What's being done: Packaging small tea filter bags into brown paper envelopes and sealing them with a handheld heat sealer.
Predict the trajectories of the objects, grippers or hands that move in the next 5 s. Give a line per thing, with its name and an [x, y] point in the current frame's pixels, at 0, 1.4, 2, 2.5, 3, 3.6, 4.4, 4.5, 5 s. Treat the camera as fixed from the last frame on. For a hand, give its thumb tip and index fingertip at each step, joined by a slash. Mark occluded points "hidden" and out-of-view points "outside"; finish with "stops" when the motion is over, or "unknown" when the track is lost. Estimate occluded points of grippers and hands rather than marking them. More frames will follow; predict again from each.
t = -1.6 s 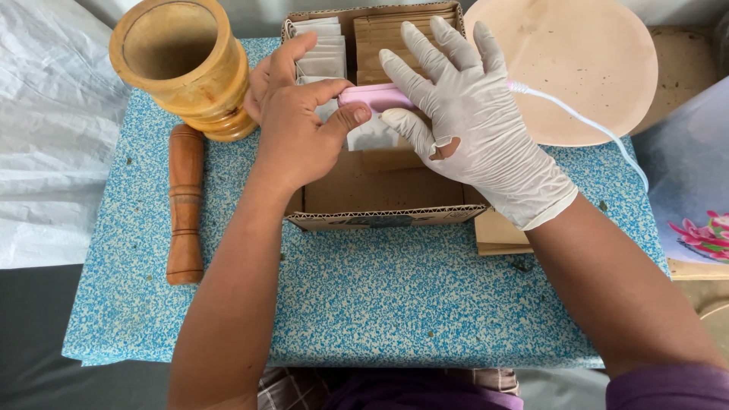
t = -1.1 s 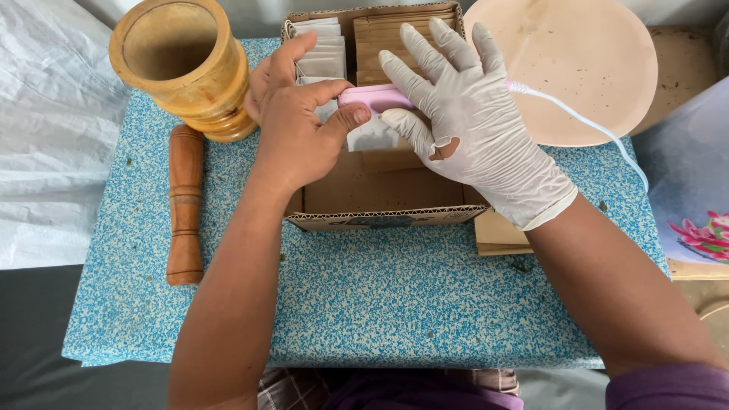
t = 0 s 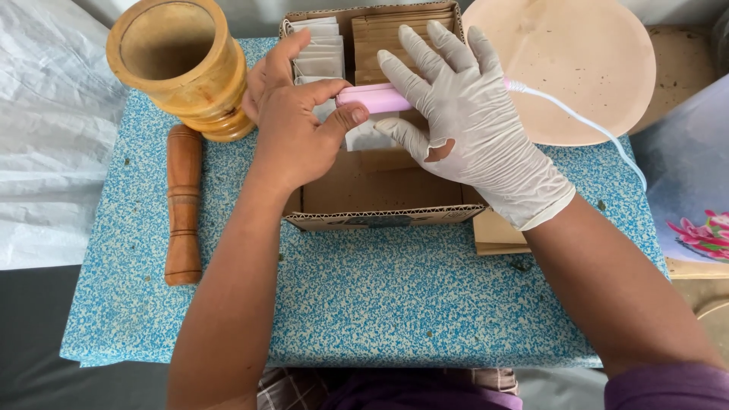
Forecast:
pink handheld heat sealer: [392, 98] [393, 97] [391, 98] [392, 97] [391, 98] [391, 98] [421, 96] [438, 96] [448, 104]
white tea filter bag: [371, 132] [370, 132] [370, 133] [370, 132] [370, 132] [369, 133] [386, 130] [403, 128] [410, 137]
left hand: [370, 108]/[356, 91] [368, 106]/[358, 92] [368, 109]/[356, 93] [369, 107]/[353, 94] [368, 109]/[353, 94] [369, 109]/[352, 92] [385, 112]/[373, 98] [398, 119]/[385, 100] [405, 127]/[391, 106]
right hand: [379, 130]/[382, 59] [380, 128]/[381, 56] [380, 130]/[381, 58] [379, 140]/[381, 57] [378, 139]/[380, 58] [379, 140]/[379, 58] [412, 106]/[417, 59] [452, 104]/[426, 50] [452, 116]/[434, 58]

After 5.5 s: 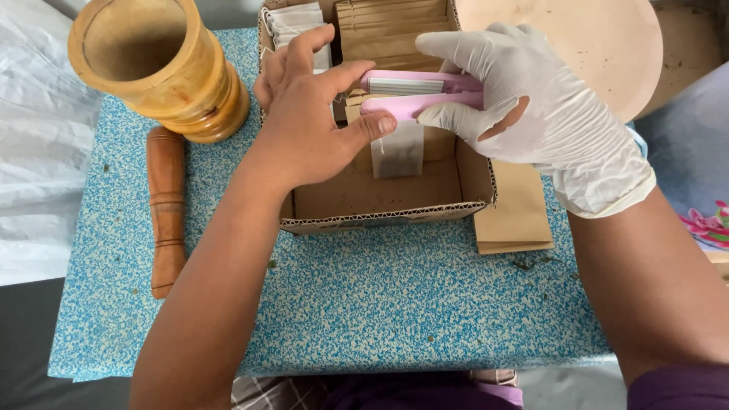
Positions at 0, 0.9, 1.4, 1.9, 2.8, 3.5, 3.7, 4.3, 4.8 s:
pink handheld heat sealer: [444, 95] [670, 142] [641, 188] [641, 198] hidden [642, 201] stops
brown paper envelope: [514, 204] [514, 204] [514, 204] [514, 204] [520, 202] [491, 38] [413, 35] [366, 63] [382, 71]
left hand: [393, 123]/[375, 72] [593, 114]/[611, 103] [566, 178]/[577, 139] [534, 206]/[551, 147] [516, 172]/[531, 130] [453, 1]/outside [358, 7]/[346, 9] [374, 139]/outside [397, 133]/[394, 10]
right hand: [427, 117]/[423, 43] [602, 139]/[672, 169] [590, 202]/[645, 184] [579, 201]/[633, 165] [551, 196]/[560, 167] [568, 89]/[585, 22] [476, 54]/outside [381, 43]/outside [394, 46]/outside

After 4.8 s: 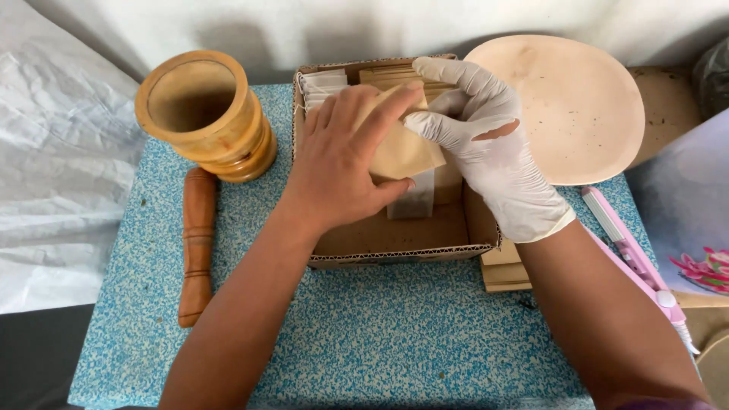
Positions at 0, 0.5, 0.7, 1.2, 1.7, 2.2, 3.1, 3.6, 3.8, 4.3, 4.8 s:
brown paper envelope: [401, 137] [556, 160] [624, 189] [587, 208] [578, 204] [569, 191] [593, 184] [423, 98] [364, 110] [384, 130] [383, 131]
brown paper envelope: hidden hidden [656, 185] [603, 236] [575, 243] [509, 250] stops
left hand: [411, 186]/[412, 92] [495, 197]/[605, 89] [539, 204]/[689, 140] [511, 251]/[597, 176] [493, 241]/[580, 174] [487, 215]/[590, 155] [522, 237]/[615, 146] [453, 179]/[409, 34] [399, 185]/[346, 47] [399, 178]/[396, 75] [399, 171]/[393, 89]
right hand: [411, 118]/[424, 67] [570, 152]/[601, 82] [636, 192]/[666, 143] [604, 217]/[616, 179] [581, 231]/[585, 182] [552, 249]/[526, 220] [619, 233]/[598, 176] [446, 138]/[427, 73] [406, 124]/[387, 60] [422, 134]/[379, 76] [415, 125]/[398, 60]

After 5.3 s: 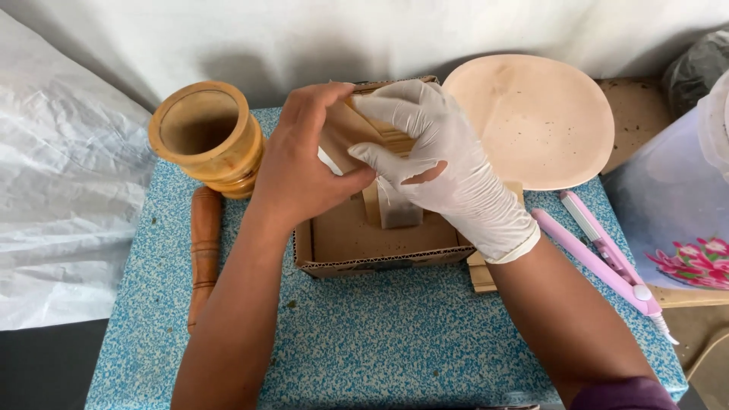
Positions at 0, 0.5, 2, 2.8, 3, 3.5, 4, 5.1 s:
brown paper envelope: [346, 134] [345, 135] [343, 159] [348, 169] [344, 170] [348, 170] [346, 161] [348, 187]
left hand: [370, 168]/[352, 90] [376, 170]/[346, 81] [370, 187]/[360, 97] [348, 207]/[370, 129] [338, 204]/[369, 143] [348, 216]/[377, 144] [340, 208]/[372, 151] [320, 220]/[375, 183]
right hand: [366, 144]/[357, 106] [366, 149]/[352, 118] [350, 180]/[363, 139] [381, 125]/[377, 138] [378, 138]/[376, 147] [364, 147]/[366, 149] [357, 173]/[346, 166] [368, 173]/[353, 166]

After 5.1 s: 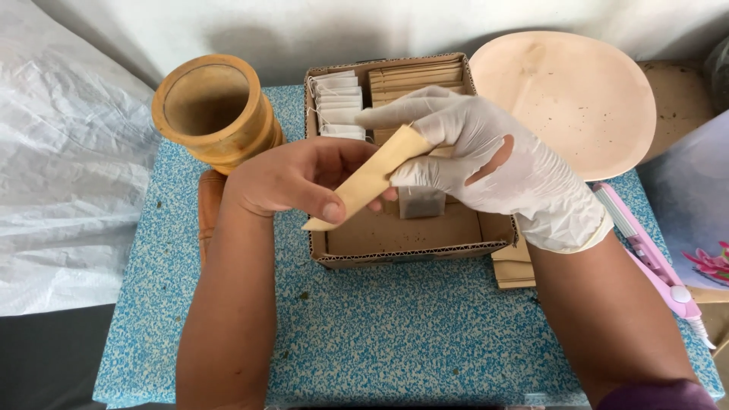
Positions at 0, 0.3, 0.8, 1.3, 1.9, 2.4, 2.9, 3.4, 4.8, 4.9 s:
brown paper envelope: [369, 178] [370, 174] [379, 168] [368, 136] [373, 109] [376, 110] [380, 111] [372, 107] [373, 149] [375, 145]
left hand: [339, 215]/[397, 173] [351, 210]/[401, 176] [366, 225]/[392, 134] [367, 201]/[359, 102] [369, 176]/[345, 91] [375, 179]/[349, 92] [405, 164]/[367, 47] [394, 149]/[355, 47] [401, 194]/[381, 100] [404, 192]/[384, 102]
right hand: [392, 162]/[375, 154] [380, 183]/[376, 176] [451, 173]/[380, 96] [406, 191]/[426, 162] [392, 115]/[378, 99] [393, 96]/[375, 92] [385, 105]/[365, 95] [390, 121]/[399, 133] [397, 125]/[382, 116] [409, 124]/[385, 101]

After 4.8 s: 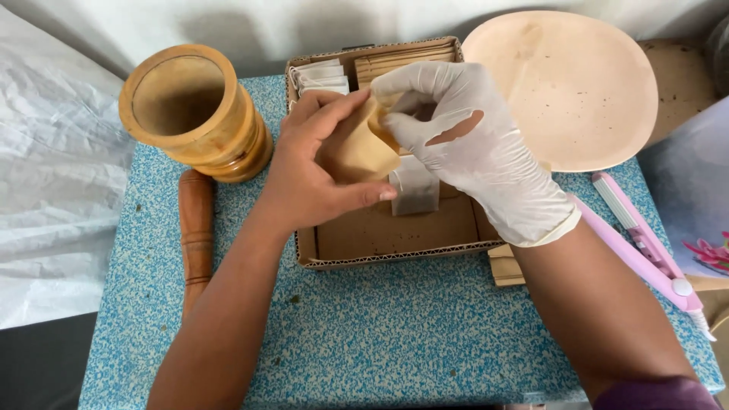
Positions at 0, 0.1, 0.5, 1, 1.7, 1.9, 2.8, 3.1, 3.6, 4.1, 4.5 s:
white tea filter bag: [415, 187] [415, 187] [415, 187] [415, 187] [415, 187] [415, 187] [415, 187] [415, 187] [413, 186] [410, 180] [410, 129]
left hand: [393, 195]/[369, 92] [397, 191]/[372, 93] [399, 197]/[379, 106] [400, 199]/[376, 102] [402, 204]/[380, 105] [402, 203]/[378, 104] [396, 184]/[371, 92] [395, 183]/[363, 93] [398, 185]/[358, 92] [398, 190]/[366, 104] [399, 191]/[365, 101]
right hand: [387, 119]/[370, 109] [400, 117]/[373, 92] [395, 123]/[380, 97] [401, 128]/[374, 99] [404, 122]/[385, 90] [395, 119]/[381, 90] [390, 138]/[369, 109] [377, 110]/[377, 95] [400, 166]/[425, 143] [429, 145]/[431, 150] [438, 102]/[425, 102]

